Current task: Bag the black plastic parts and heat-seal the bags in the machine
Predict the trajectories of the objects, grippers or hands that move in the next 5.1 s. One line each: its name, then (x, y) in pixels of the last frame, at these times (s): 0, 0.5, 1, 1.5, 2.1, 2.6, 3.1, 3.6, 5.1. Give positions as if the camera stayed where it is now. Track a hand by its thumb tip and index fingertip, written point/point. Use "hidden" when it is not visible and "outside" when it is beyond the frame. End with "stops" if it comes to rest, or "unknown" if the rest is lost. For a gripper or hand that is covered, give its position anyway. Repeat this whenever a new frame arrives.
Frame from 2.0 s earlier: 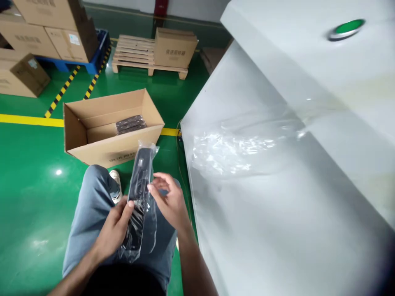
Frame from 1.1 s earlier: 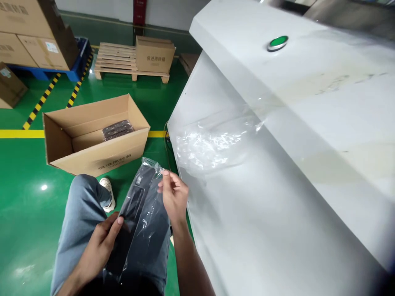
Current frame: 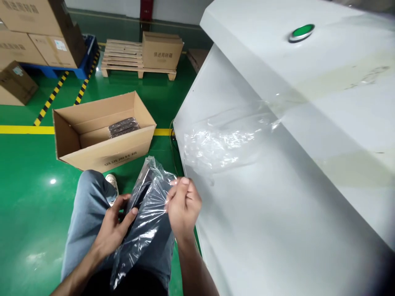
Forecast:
long black plastic part: (134, 207) (129, 205) (128, 219) (121, 234) (123, 227) (121, 237) (120, 242) (120, 248) hidden
clear plastic bag: (143, 216) (136, 215) (139, 221) (134, 233) (137, 229) (136, 233) (135, 237) (132, 247) (127, 245)
left hand: (136, 206)/(133, 199) (130, 205)/(124, 201) (131, 212)/(131, 207) (126, 214)/(134, 227) (127, 213)/(134, 215) (124, 215)/(127, 214) (121, 219)/(128, 234) (129, 204)/(140, 218) unknown
right hand: (181, 175)/(169, 185) (156, 174)/(156, 174) (174, 173)/(170, 183) (172, 171)/(171, 184) (172, 176)/(168, 177) (151, 193)/(149, 193) (153, 197)/(153, 200) (148, 215)/(149, 220) (140, 208)/(150, 208)

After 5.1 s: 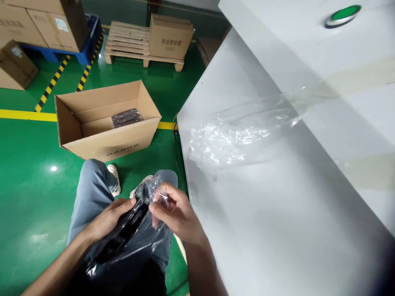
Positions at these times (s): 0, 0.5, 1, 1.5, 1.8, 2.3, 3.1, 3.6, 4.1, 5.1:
long black plastic part: hidden (128, 236) (137, 216) (133, 213) (120, 193) (110, 182) (120, 187) (112, 178) (114, 179) (107, 176)
clear plastic bag: (134, 234) (140, 236) (145, 222) (145, 212) (132, 188) (121, 175) (128, 189) (126, 178) (129, 177) (116, 168)
right hand: (147, 200)/(157, 200) (149, 200)/(158, 200) (160, 200)/(166, 199) (165, 183)/(165, 176) (157, 186)/(168, 168) (153, 203)/(151, 198) (146, 220)/(140, 212) (156, 208)/(146, 199) (158, 208)/(149, 203) (156, 184)/(150, 189)

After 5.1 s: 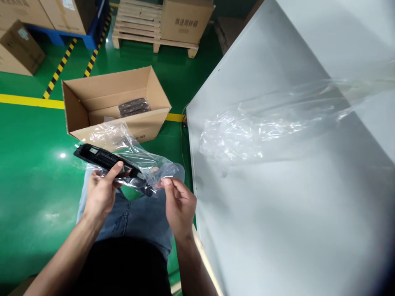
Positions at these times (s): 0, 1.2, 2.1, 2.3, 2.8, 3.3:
long black plastic part: (115, 166) (109, 154) (125, 165) (128, 177) (124, 181) (128, 190)
clear plastic bag: (125, 159) (123, 152) (138, 163) (142, 179) (143, 184) (141, 192)
left hand: (126, 159)/(117, 163) (131, 157)/(123, 157) (139, 165)/(130, 162) (133, 174)/(127, 164) (132, 182)/(128, 164) (134, 195)/(134, 173)
right hand: (166, 177)/(159, 182) (135, 195)/(132, 196) (162, 169)/(162, 169) (167, 173)/(166, 176) (180, 177)/(172, 166) (151, 157)/(151, 164)

